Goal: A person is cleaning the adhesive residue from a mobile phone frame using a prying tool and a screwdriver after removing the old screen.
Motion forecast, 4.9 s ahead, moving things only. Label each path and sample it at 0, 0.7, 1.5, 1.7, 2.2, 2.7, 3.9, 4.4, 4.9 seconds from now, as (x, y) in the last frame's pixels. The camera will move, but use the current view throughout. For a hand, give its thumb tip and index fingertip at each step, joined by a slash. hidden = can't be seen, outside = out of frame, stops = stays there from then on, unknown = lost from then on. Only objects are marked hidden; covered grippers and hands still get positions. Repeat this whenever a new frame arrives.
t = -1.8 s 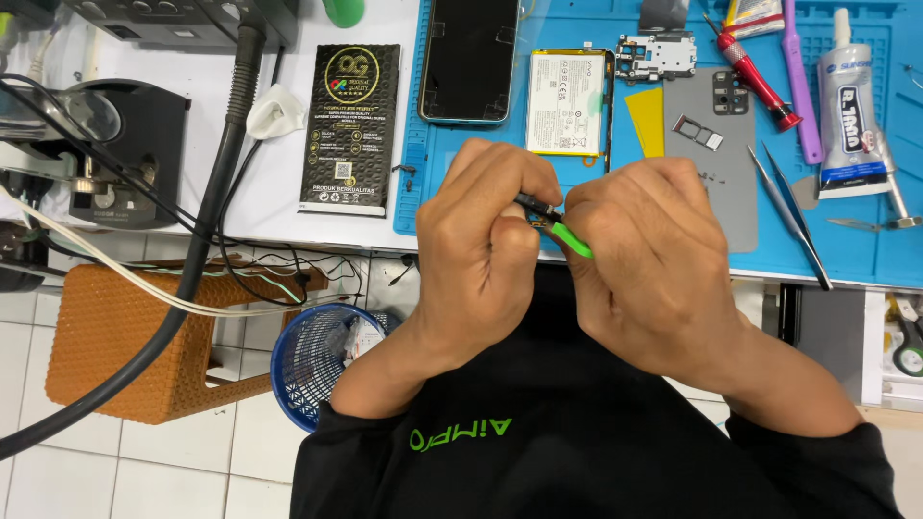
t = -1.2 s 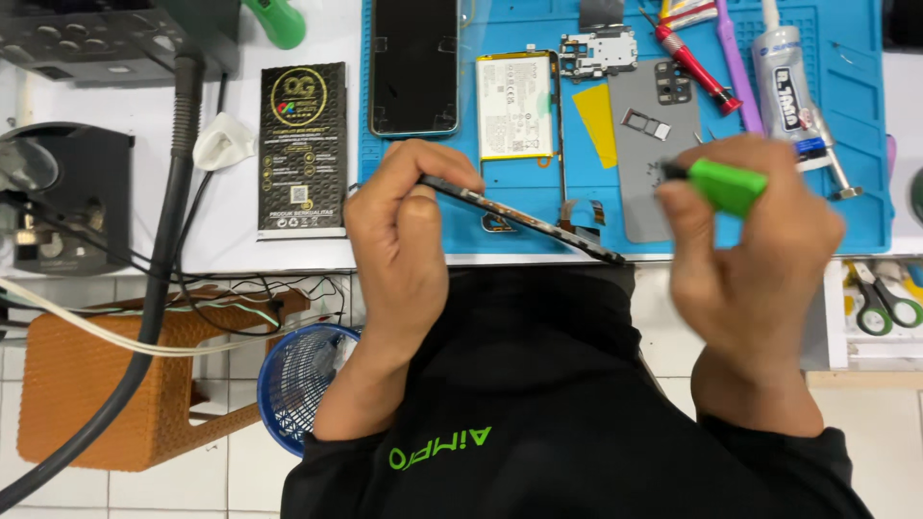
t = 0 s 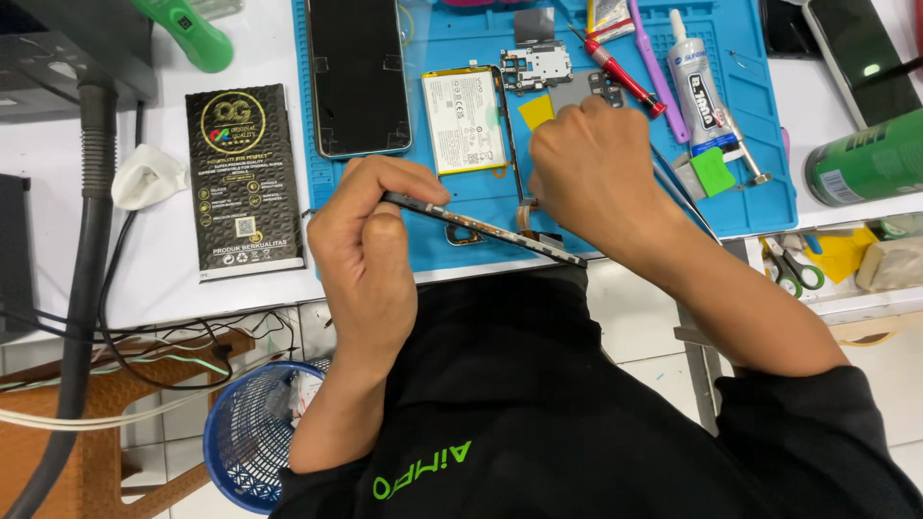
black phone frame with screen: (485, 229) (486, 231) (512, 144) (497, 130) (485, 150) (507, 162) stops
thin yellow plastic sheet: (537, 112) (532, 104) (732, 151) (714, 202) (548, 164) (512, 176) (481, 236) (470, 228) (468, 226)
left hand: (391, 217)/(442, 213) (395, 220)/(444, 215) (415, 117)/(465, 110) (416, 117)/(459, 108) (417, 156)/(458, 146) (419, 176)/(454, 164) (419, 178)/(455, 167) (420, 181)/(456, 172) (421, 185)/(456, 174)
right hand: (573, 171)/(578, 185) (572, 147)/(564, 163) (767, 137)/(664, 91) (687, 194)/(652, 142) (529, 197)/(531, 205) (501, 221)/(488, 226) (519, 252)/(503, 250) (477, 228)/(465, 220) (481, 229)/(467, 215)

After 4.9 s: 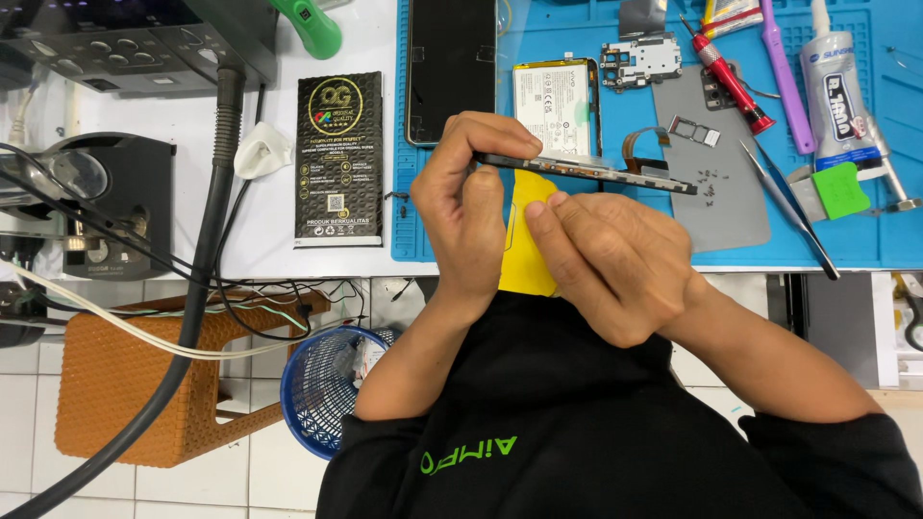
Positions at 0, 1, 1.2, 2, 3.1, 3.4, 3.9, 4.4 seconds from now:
black phone frame with screen: (586, 172) (577, 170) (575, 171) (587, 170) (601, 197) (656, 206) (694, 207) (692, 213)
thin yellow plastic sheet: (528, 239) (538, 256) (533, 258) (535, 257) (812, 213) (840, 189) (833, 216) (815, 214)
left hand: (493, 180)/(530, 172) (501, 188)/(540, 182) (501, 188)/(540, 183) (508, 198)/(551, 190) (630, 219)/(653, 102) (671, 189)/(730, 131) (709, 181)/(758, 152) (713, 181)/(761, 152)
right hand: (549, 231)/(536, 215) (564, 212)/(541, 190) (560, 211)/(544, 188) (564, 206)/(544, 184) (684, 179)/(703, 176) (736, 151)/(733, 161) (753, 167)/(749, 176) (733, 181)/(740, 190)

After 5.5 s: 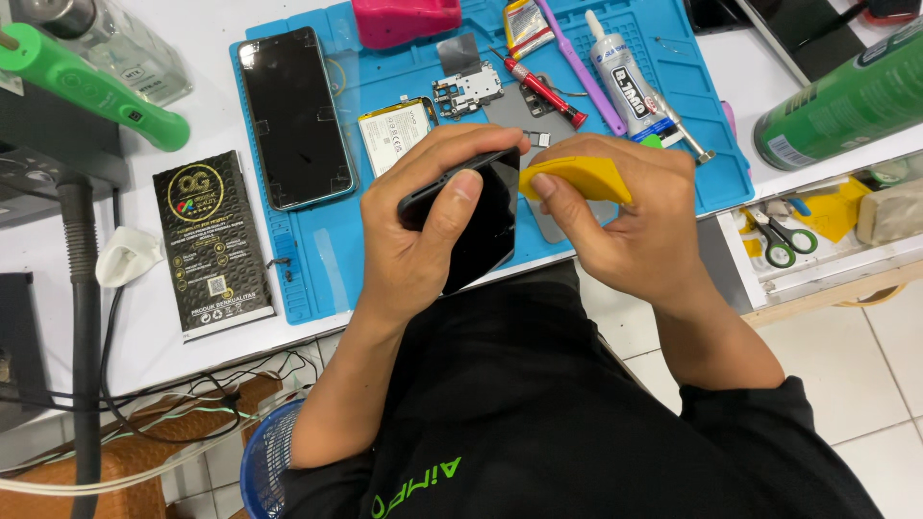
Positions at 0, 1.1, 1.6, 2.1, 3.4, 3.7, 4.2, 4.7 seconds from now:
black phone frame with screen: (482, 216) (486, 221) (489, 219) (489, 220) (487, 221) (491, 224) (507, 223) (502, 257)
thin yellow plastic sheet: (580, 177) (576, 213) (574, 212) (571, 214) (570, 200) (584, 195) (614, 155) (599, 221)
left hand: (475, 183)/(515, 147) (482, 183)/(520, 149) (482, 182)/(523, 149) (481, 178)/(521, 148) (479, 181)/(519, 152) (486, 187)/(526, 161) (501, 175)/(543, 151) (505, 215)/(544, 195)
right hand: (538, 181)/(535, 192) (531, 195)/(536, 190) (530, 199)/(535, 197) (528, 198)/(536, 202) (529, 197)/(533, 208) (533, 183)/(538, 187) (560, 159)/(551, 179) (549, 204)/(554, 212)

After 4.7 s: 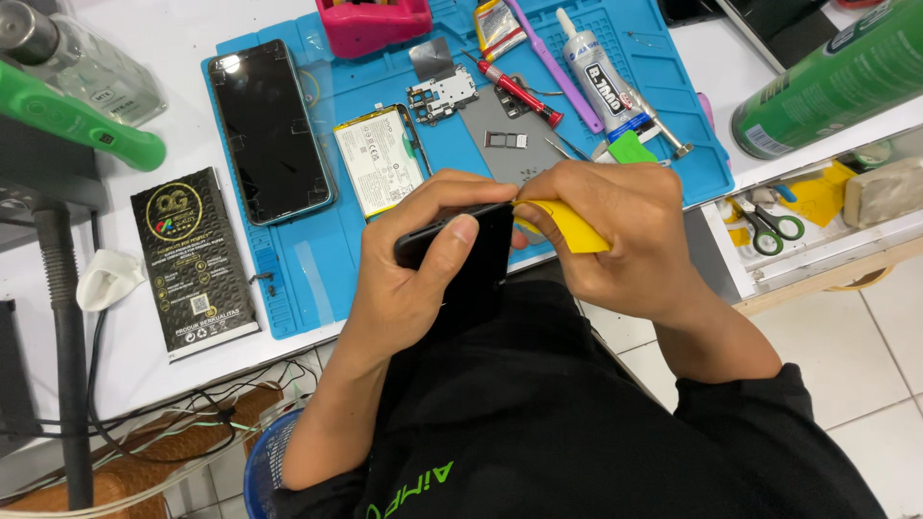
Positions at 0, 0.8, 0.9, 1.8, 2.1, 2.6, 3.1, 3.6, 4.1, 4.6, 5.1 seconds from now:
black phone frame with screen: (473, 268) (472, 275) (473, 276) (475, 304) (475, 300) (476, 302) (476, 302) (478, 303) (476, 306) (477, 313) (473, 314)
thin yellow plastic sheet: (570, 226) (563, 255) (563, 257) (549, 240) (546, 237) (545, 240) (553, 235) (559, 247) (555, 258) (559, 273) (558, 289)
left hand: (472, 227)/(512, 203) (448, 238)/(515, 217) (451, 240)/(517, 219) (451, 237)/(519, 249) (449, 237)/(517, 245) (456, 241)/(520, 245) (450, 250)/(529, 250) (454, 256)/(530, 261) (454, 259)/(531, 269) (459, 265)/(529, 274) (459, 272)/(532, 281)
right hand: (518, 212)/(525, 219) (512, 245)/(520, 241) (504, 266)/(519, 241) (527, 255)/(523, 264) (522, 244)/(530, 270) (527, 249)/(537, 274) (530, 251)/(534, 266) (526, 264)/(530, 265) (532, 265)/(530, 266) (534, 270)/(518, 281) (553, 274)/(518, 288)

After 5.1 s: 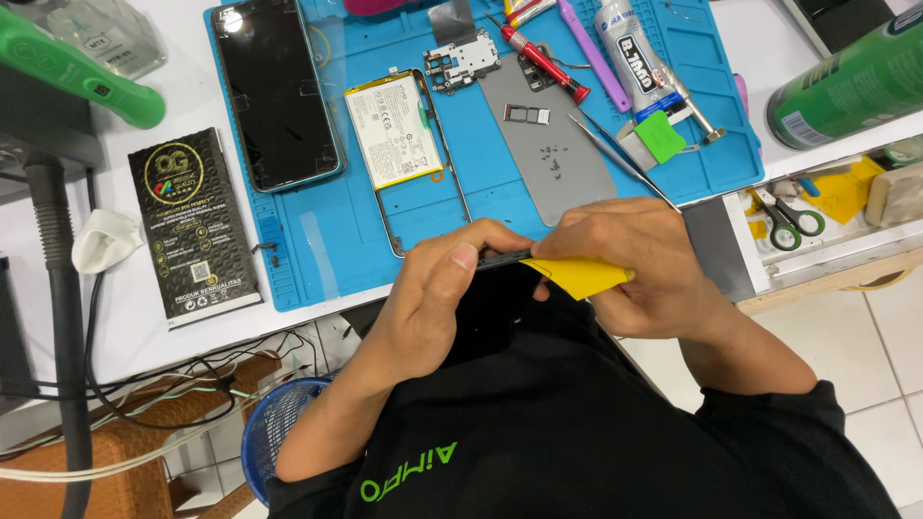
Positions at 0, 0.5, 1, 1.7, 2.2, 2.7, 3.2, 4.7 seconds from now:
black phone frame with screen: (490, 298) (492, 299) (490, 301) (483, 300) (480, 305) (480, 309) (475, 312) (463, 329)
thin yellow plastic sheet: (580, 275) (578, 286) (575, 288) (562, 271) (554, 269) (548, 269) (543, 269) (534, 281)
left hand: (479, 254)/(553, 266) (479, 251)/(553, 268) (477, 247)/(551, 270) (470, 251)/(542, 277) (466, 252)/(537, 283) (466, 257)/(536, 286) (463, 260)/(537, 288) (446, 270)/(521, 301)
right hand: (574, 260)/(538, 273) (573, 261)/(525, 275) (560, 261)/(523, 282) (561, 245)/(532, 271) (539, 246)/(531, 270) (527, 256)/(528, 273) (518, 261)/(523, 273) (526, 273)/(539, 287)

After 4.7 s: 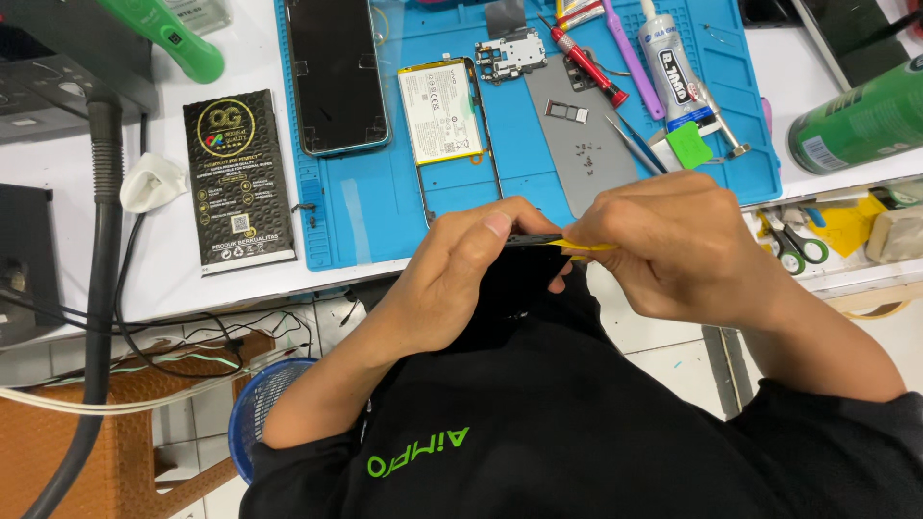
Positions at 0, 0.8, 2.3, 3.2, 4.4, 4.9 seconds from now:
black phone frame with screen: (515, 281) (507, 287) (485, 301) (494, 310) (483, 320) (493, 309)
thin yellow plastic sheet: (581, 247) (564, 250) (574, 233) (543, 283) (562, 276) (536, 280)
left hand: (512, 220)/(567, 264) (509, 226)/(558, 274) (500, 227)/(558, 276) (503, 263)/(559, 311) (488, 262)/(556, 310) (498, 257)/(559, 302)
right hand: (575, 239)/(585, 254) (592, 229)/(570, 255) (548, 268)/(551, 255) (552, 269)/(539, 276) (541, 281)/(545, 280) (572, 251)/(542, 267)

